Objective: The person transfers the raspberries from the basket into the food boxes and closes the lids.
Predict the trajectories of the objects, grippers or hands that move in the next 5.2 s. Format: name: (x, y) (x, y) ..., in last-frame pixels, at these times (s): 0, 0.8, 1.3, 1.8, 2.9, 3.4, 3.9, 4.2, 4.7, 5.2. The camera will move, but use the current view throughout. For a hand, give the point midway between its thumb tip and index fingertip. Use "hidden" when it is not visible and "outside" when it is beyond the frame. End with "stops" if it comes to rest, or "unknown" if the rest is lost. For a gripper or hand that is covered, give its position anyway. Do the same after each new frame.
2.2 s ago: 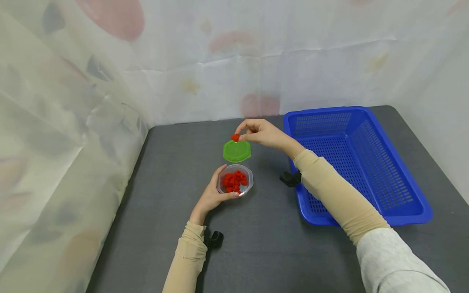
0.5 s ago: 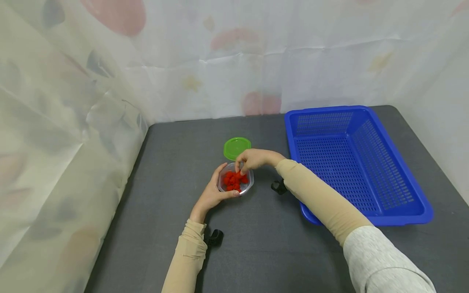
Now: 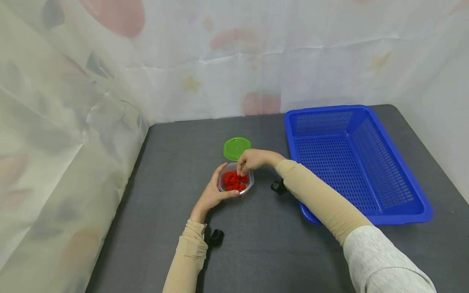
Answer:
green plastic lid: (237, 148) (237, 148) (237, 148) (237, 148) (234, 148) (232, 144) (231, 140) (232, 141) (231, 148) (230, 160)
left hand: (227, 178) (222, 177) (214, 152) (212, 143) (214, 145) (212, 144) (209, 141) (211, 144) (208, 152) (205, 160)
right hand: (235, 176) (231, 164) (241, 133) (246, 137) (243, 140) (240, 137) (241, 133) (243, 135) (243, 142) (240, 155)

